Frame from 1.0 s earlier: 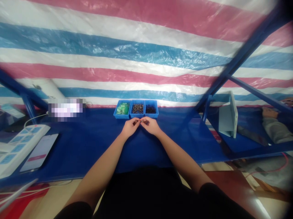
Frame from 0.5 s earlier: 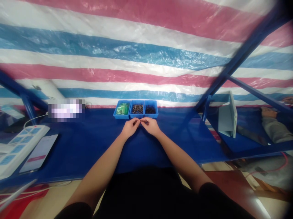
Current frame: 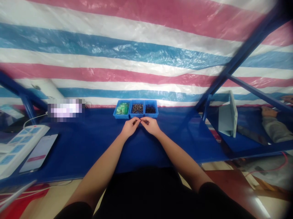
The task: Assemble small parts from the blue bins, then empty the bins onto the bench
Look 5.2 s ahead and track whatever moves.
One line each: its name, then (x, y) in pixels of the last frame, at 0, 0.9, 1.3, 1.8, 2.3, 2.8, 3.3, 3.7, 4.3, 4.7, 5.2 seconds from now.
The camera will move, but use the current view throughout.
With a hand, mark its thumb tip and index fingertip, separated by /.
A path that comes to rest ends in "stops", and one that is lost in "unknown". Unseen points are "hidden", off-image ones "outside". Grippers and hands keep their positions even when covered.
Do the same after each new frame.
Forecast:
left hand: (140, 121)/(140, 122) (140, 122)/(140, 121) (140, 121)/(140, 123) (140, 121)/(141, 123) (140, 122)/(141, 121) (140, 121)/(141, 121) (139, 121)/(140, 123) (140, 122)/(141, 122) (136, 119)/(136, 124) stops
right hand: (142, 122)/(140, 119) (143, 122)/(140, 120) (142, 122)/(140, 121) (142, 123)/(140, 120) (143, 122)/(141, 120) (142, 122)/(141, 119) (142, 122)/(141, 120) (143, 122)/(141, 119) (141, 119)/(141, 114) (140, 124)/(136, 120) (139, 125)/(134, 121)

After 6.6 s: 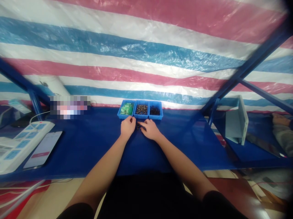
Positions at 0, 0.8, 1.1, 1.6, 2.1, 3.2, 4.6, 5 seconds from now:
left hand: (134, 118)/(135, 122) (137, 125)/(139, 124) (137, 124)/(138, 125) (139, 122)/(140, 123) (143, 123)/(144, 123) stops
right hand: (142, 128)/(139, 123) (141, 128)/(138, 126) (143, 128)/(141, 126) (146, 125)/(145, 126) (146, 123)/(145, 121) stops

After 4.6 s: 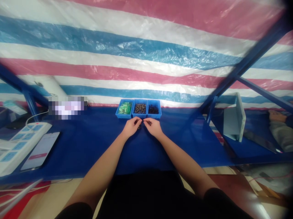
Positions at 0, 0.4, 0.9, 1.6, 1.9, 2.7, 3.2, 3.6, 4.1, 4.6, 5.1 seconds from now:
small dark component: (143, 120) (142, 121) (143, 120) (143, 121) (143, 121) (143, 121) (147, 118) (149, 115) hidden hidden hidden
right hand: (146, 122)/(143, 120) (146, 122)/(144, 120) (145, 122)/(143, 120) (146, 122)/(144, 120) (146, 122)/(144, 120) (146, 122)/(144, 120) (148, 118)/(148, 116) (149, 117)/(149, 114) (140, 130)/(140, 128) (142, 127)/(142, 128) (143, 127)/(143, 128)

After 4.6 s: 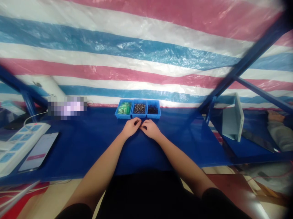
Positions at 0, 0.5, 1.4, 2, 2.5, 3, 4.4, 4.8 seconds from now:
right hand: (141, 127)/(141, 129) (142, 128)/(142, 129) (141, 128)/(142, 129) (145, 123)/(143, 124) (144, 122)/(144, 123) (143, 123)/(142, 124) (144, 123)/(143, 120) (144, 123)/(143, 120)

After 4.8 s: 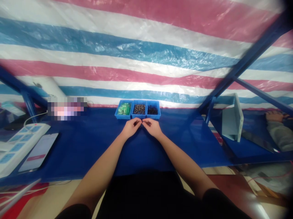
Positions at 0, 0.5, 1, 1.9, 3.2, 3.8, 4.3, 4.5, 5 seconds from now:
right hand: (144, 123)/(142, 120) (143, 123)/(142, 120) (144, 123)/(142, 121) (144, 123)/(142, 121) (144, 123)/(142, 121) (144, 123)/(142, 121) (144, 123)/(142, 121) (144, 124)/(142, 121) (142, 121)/(141, 114)

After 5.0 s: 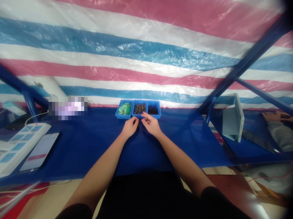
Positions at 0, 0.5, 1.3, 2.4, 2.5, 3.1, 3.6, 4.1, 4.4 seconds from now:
right hand: (142, 121)/(142, 114) (139, 127)/(139, 127) (144, 123)/(142, 121) stops

